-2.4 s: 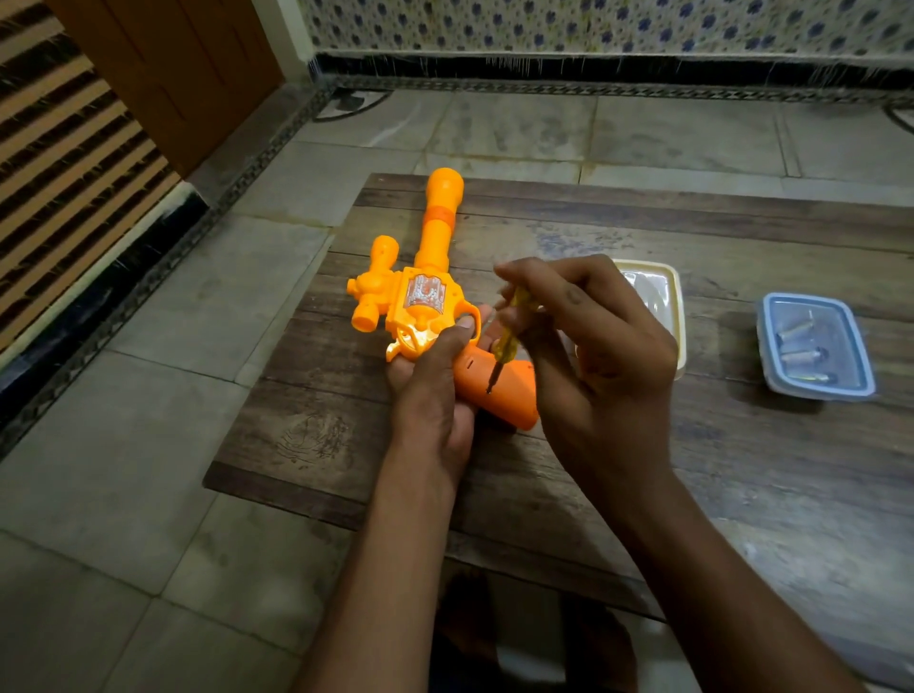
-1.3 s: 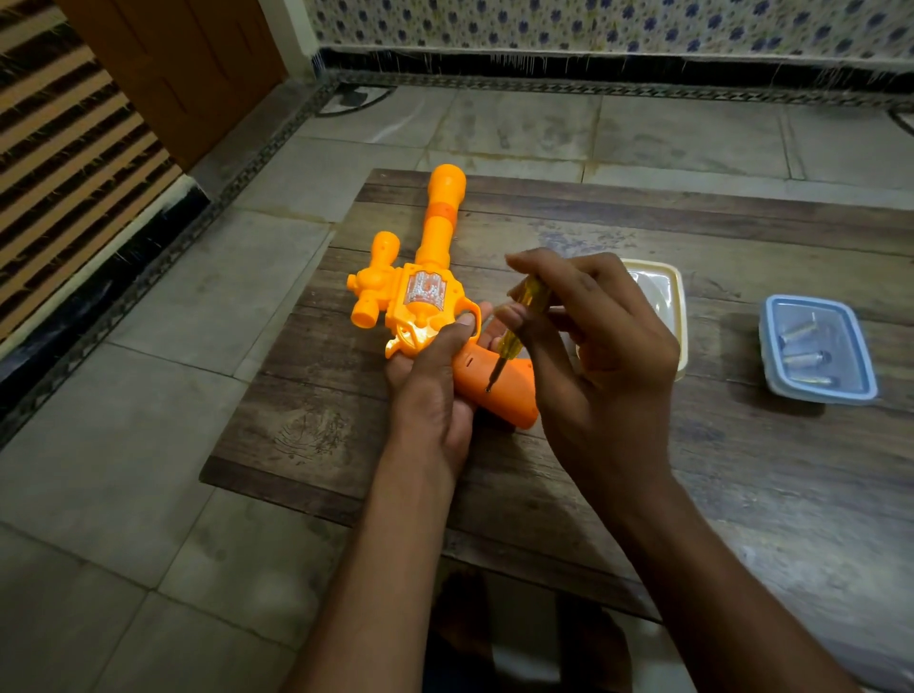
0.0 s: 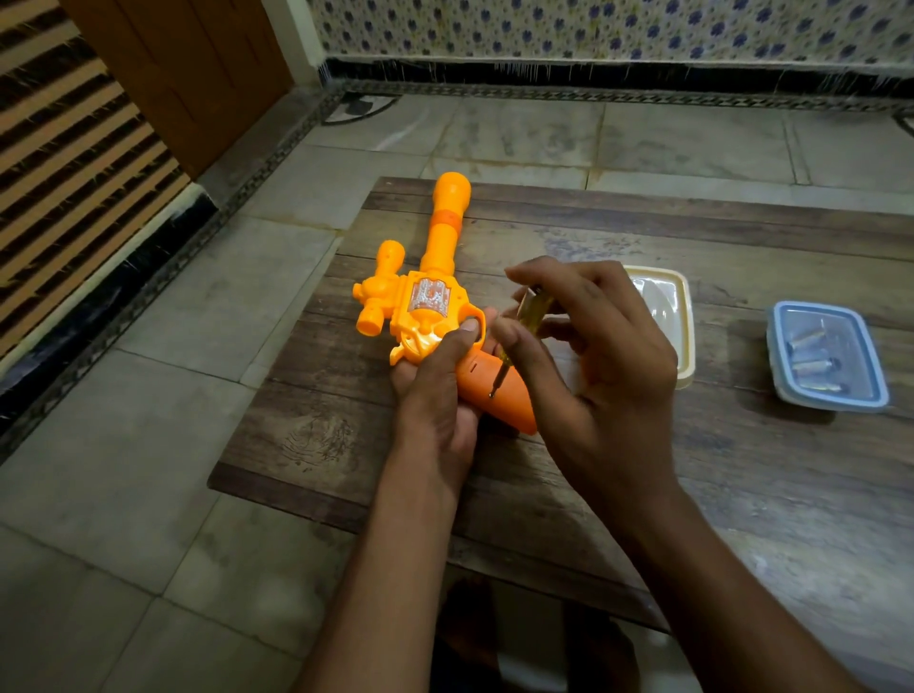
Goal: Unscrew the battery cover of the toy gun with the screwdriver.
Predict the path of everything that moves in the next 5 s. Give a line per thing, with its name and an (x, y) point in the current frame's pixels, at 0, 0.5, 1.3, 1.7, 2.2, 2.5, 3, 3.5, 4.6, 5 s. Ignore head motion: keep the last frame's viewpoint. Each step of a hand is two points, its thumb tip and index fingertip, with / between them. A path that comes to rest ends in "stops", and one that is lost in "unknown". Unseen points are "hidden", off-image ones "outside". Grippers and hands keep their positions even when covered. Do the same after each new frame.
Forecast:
left hand: (485, 326)/(465, 305) (484, 325)/(457, 300) (483, 327)/(453, 303) (482, 325)/(445, 304) (481, 326)/(449, 304) (485, 326)/(456, 299) (483, 327)/(453, 307) (485, 330)/(459, 305) (481, 330)/(456, 306) (483, 329)/(464, 305)
right hand: (515, 317)/(518, 273) (519, 319)/(518, 267) (519, 318)/(523, 267) (533, 326)/(525, 265) (531, 328)/(523, 269) (540, 330)/(524, 264) (529, 324)/(517, 274) (527, 319)/(527, 251) (523, 309)/(526, 253) (524, 319)/(527, 256)

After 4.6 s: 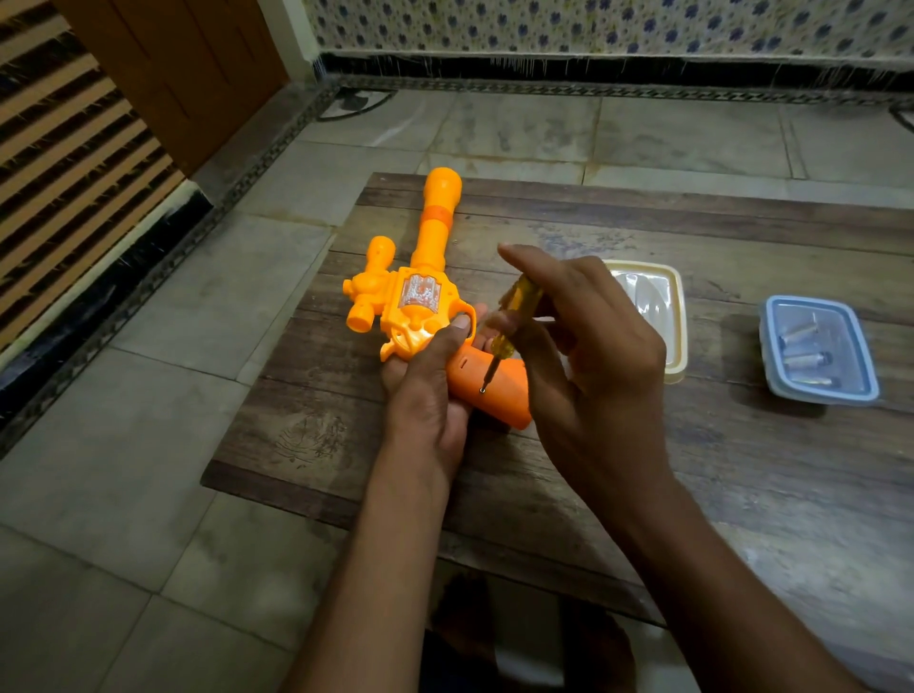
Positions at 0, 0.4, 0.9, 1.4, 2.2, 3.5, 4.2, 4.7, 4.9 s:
orange toy gun: (421, 297) (422, 298) (421, 298) (411, 296) (372, 301) (470, 264) stops
yellow screwdriver: (504, 334) (509, 337) (518, 335) (528, 305) (497, 300) hidden hidden hidden hidden
orange battery cover: (490, 381) (490, 381) (493, 380) (482, 378) (441, 377) hidden hidden hidden hidden
small metal screw: hidden hidden (480, 387) (473, 385) (430, 386) hidden hidden hidden hidden
left hand: (474, 326)/(449, 302) (476, 325)/(457, 301) (475, 322)/(454, 301) (468, 321)/(449, 300) (419, 325)/(410, 305) (517, 312)/(449, 262) (513, 312)/(447, 261) (513, 315)/(453, 259) (517, 313)/(452, 256)
right hand: (513, 304)/(516, 248) (515, 315)/(517, 252) (534, 322)/(535, 245) (540, 312)/(541, 288) (480, 365)/(469, 349) (499, 372)/(475, 355) (484, 400)/(462, 358) stops

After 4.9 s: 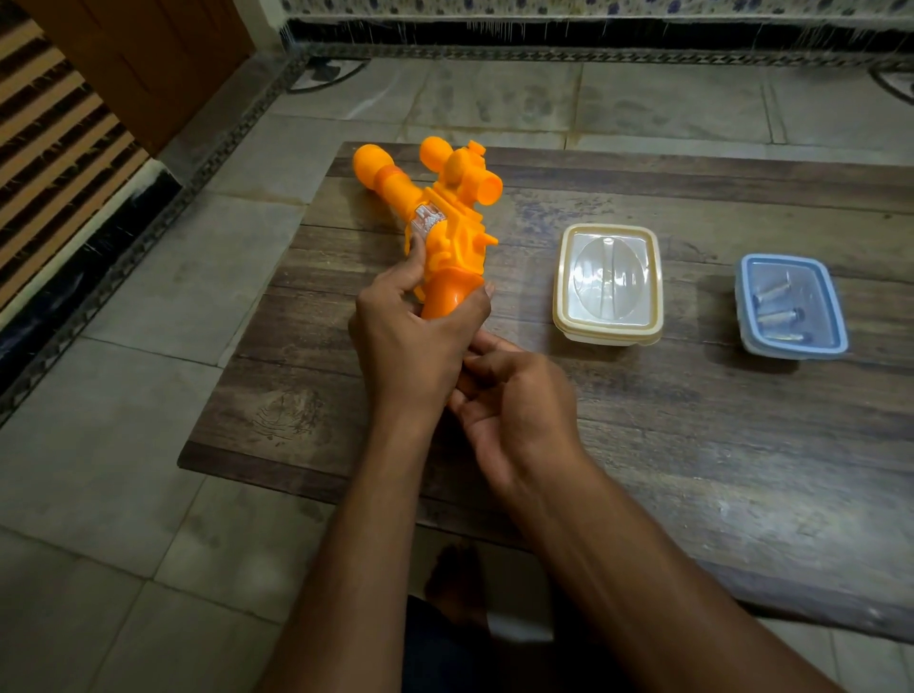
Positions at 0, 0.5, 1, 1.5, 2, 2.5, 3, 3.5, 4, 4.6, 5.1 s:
orange toy gun: (446, 233) (447, 234) (463, 238) (464, 234) (461, 228) (403, 220) (374, 264) (352, 279) (355, 290) stops
orange battery cover: hidden hidden hidden hidden hidden hidden (437, 368) (418, 373) (422, 376) (417, 373) (415, 374)
left hand: (492, 279)/(424, 222) (494, 279)/(434, 222) (507, 290)/(472, 247) (508, 290)/(473, 259) (507, 285)/(476, 261) (446, 242)/(413, 232) (413, 304)/(403, 288) (380, 299)/(363, 319) (392, 307)/(347, 313) (384, 309)/(342, 330) (346, 298)/(328, 340)
right hand: (463, 371)/(441, 325) (464, 368)/(443, 327) (480, 359)/(453, 326) (478, 353)/(468, 331) (481, 355)/(457, 321) (514, 355)/(488, 335) (518, 375)/(497, 363) (536, 372)/(532, 379) (581, 409)/(593, 412) (580, 420)/(612, 406) (583, 368)/(595, 365)

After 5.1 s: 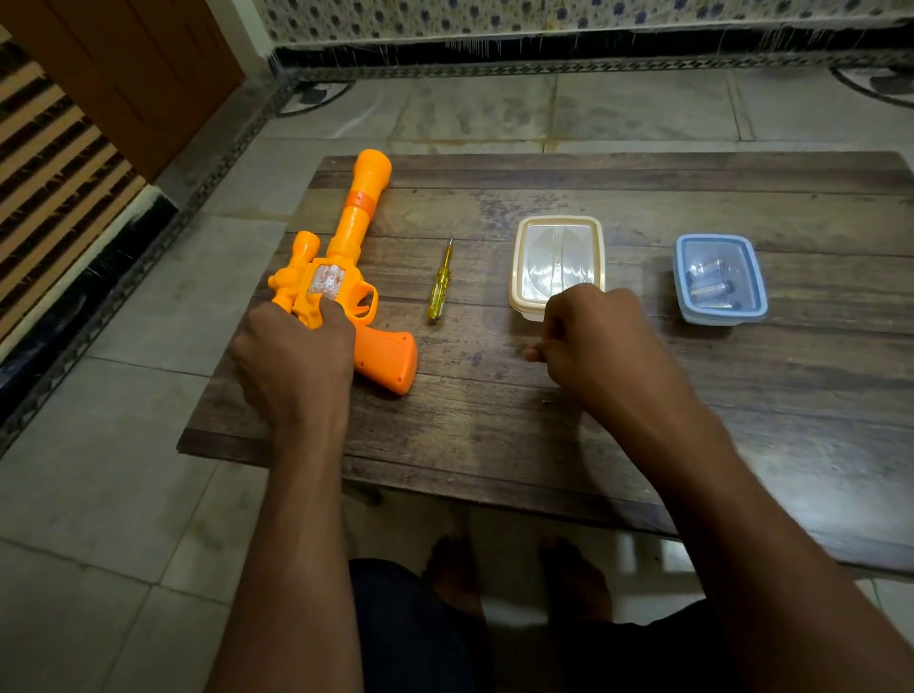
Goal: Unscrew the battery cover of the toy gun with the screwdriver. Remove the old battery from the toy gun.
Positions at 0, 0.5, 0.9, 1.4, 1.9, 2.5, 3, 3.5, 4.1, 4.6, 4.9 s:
orange toy gun: (330, 283) (327, 282) (324, 286) (322, 265) (326, 267) (330, 262) (326, 262) (332, 264) (342, 264) (328, 263) (320, 272)
orange battery cover: (387, 356) (386, 356) (385, 357) (373, 336) (364, 327) (368, 320) (378, 308) (427, 300) (561, 378) (544, 391) (553, 389)
AA battery: hidden hidden hidden hidden hidden hidden hidden (402, 323) (408, 321) (393, 325) (383, 334)
AA battery: hidden hidden hidden hidden hidden hidden hidden (396, 333) (402, 332) (388, 336) (375, 345)
left hand: (321, 289)/(307, 328) (335, 305)/(291, 312) (364, 305)/(294, 312) (350, 286)/(324, 289) (357, 300)/(348, 275) (369, 297)/(355, 276) (371, 293)/(356, 272) (373, 292)/(353, 269) (380, 291)/(354, 276) (369, 293)/(349, 271) (359, 293)/(348, 279)
right hand: (535, 341)/(545, 338) (477, 338)/(488, 332) (413, 345)/(403, 314) (390, 374)/(389, 330) (407, 379)/(389, 319) (418, 379)/(405, 322) (394, 352)/(389, 331) (457, 310)/(439, 289) (582, 448)/(569, 394) (537, 407)/(526, 367) (441, 328)/(437, 317)

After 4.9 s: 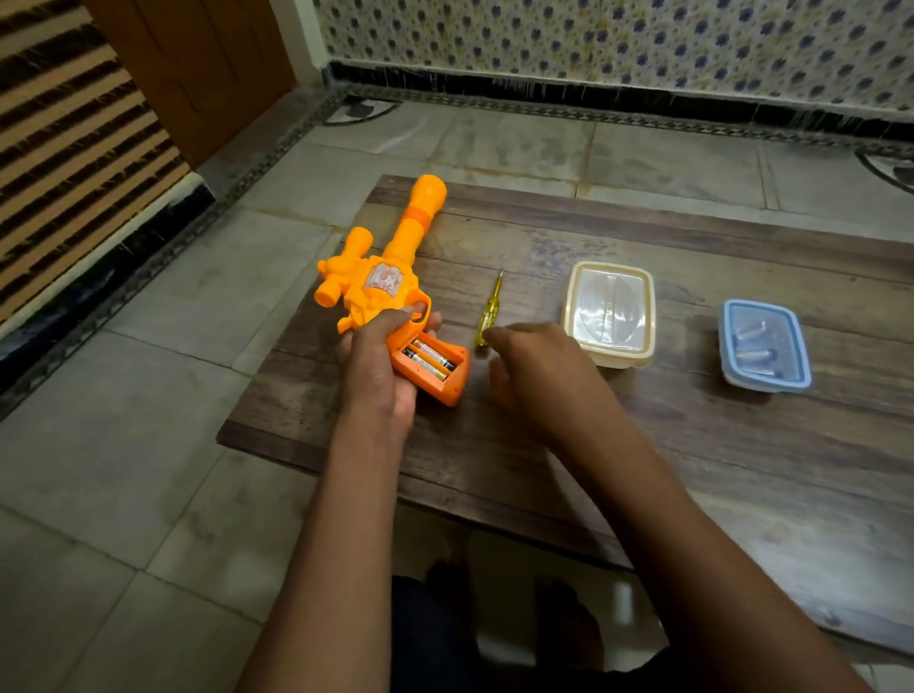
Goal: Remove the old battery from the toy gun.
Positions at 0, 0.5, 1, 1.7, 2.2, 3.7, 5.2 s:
orange toy gun: (384, 287) (390, 282) (393, 281) (396, 281) (397, 281) (407, 284) (408, 285)
yellow screwdriver: (491, 310) (478, 322) (481, 315) (475, 311) (474, 310) (422, 268) (461, 293)
AA battery: (434, 354) (437, 351) (443, 348) (446, 345) (446, 348) (453, 351) hidden
AA battery: (426, 364) (432, 363) (438, 364) (440, 362) (442, 362) (451, 369) (450, 364)
left hand: (420, 313)/(407, 297) (417, 314)/(415, 296) (422, 312)/(425, 296) (422, 310)/(419, 292) (425, 312)/(416, 292) (417, 295)/(438, 295) (417, 304)/(427, 291)
right hand: (496, 358)/(490, 346) (500, 343)/(498, 333) (515, 314)/(496, 278) (502, 294)/(508, 278) (490, 289)/(506, 273) (396, 227)/(420, 249) (456, 307)/(471, 320)

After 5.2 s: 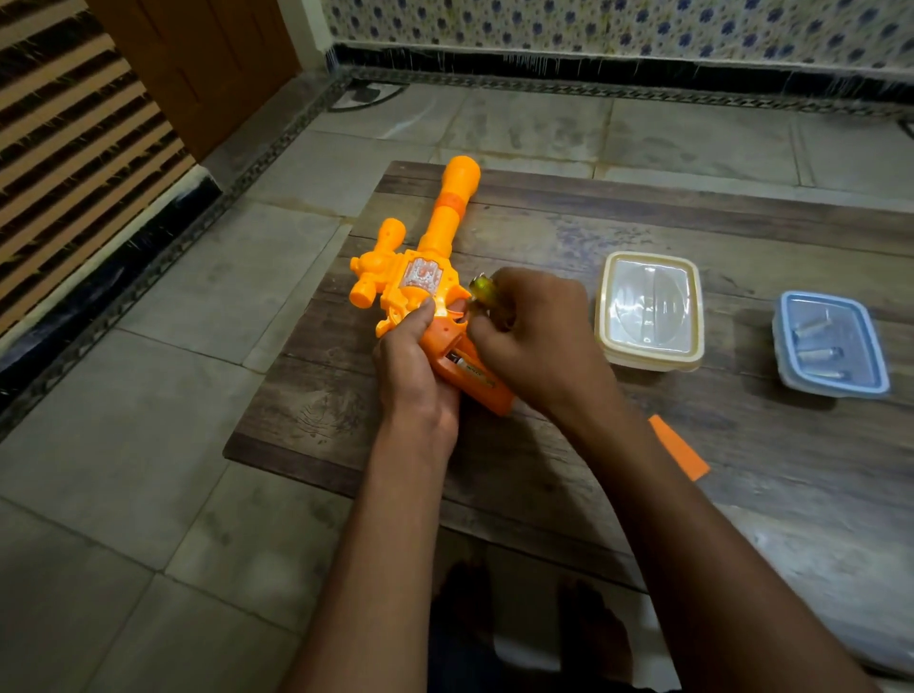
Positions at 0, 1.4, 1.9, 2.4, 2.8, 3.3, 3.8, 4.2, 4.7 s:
yellow screwdriver: (481, 291) (519, 250) (492, 276) (541, 306) (525, 311) (514, 320) (539, 331) (566, 309) (538, 287)
AA battery: (470, 369) (468, 371) (466, 372) (468, 371) (465, 371) (467, 371) (461, 370) (469, 346) (472, 366)
left hand: (433, 304)/(443, 289) (427, 304)/(425, 296) (426, 305)/(432, 299) (432, 305)/(440, 297) (433, 305)/(432, 301) (432, 305)/(443, 296) (427, 306)/(424, 299) (433, 306)/(427, 293) (430, 306)/(433, 299)
right hand: (478, 308)/(495, 322) (512, 275)/(528, 247) (482, 292)/(484, 274) (548, 290)/(537, 270) (539, 294)/(520, 267) (515, 309)/(513, 292) (553, 314)/(559, 289) (592, 294)/(611, 276) (532, 312)/(522, 257)

